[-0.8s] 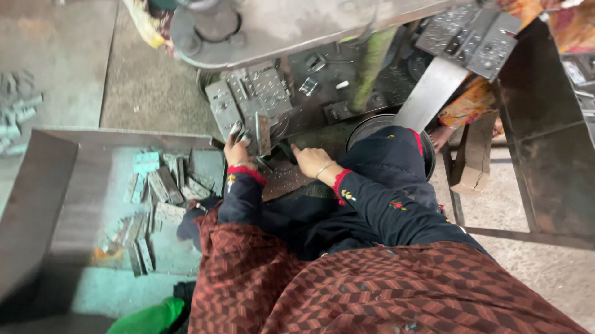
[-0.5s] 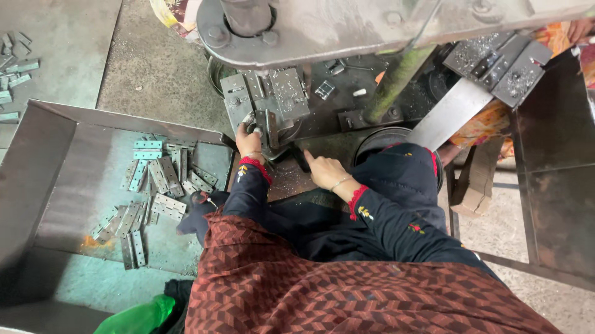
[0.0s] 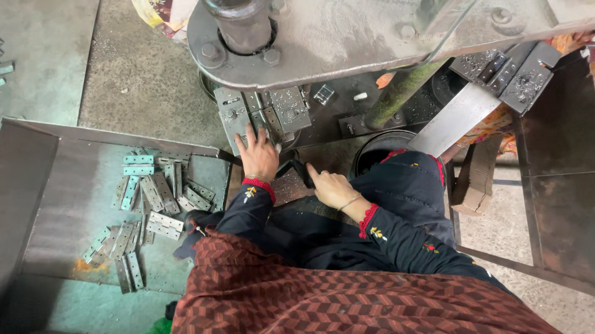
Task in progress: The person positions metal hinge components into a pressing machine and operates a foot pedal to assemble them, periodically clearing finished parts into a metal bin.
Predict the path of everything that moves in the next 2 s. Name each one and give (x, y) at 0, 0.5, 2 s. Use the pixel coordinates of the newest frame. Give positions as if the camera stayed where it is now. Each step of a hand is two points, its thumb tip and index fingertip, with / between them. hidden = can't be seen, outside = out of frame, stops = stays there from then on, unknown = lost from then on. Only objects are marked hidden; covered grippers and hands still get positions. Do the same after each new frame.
left hand: (276, 145)/(265, 136) (265, 141)/(260, 139) (263, 142)/(258, 133)

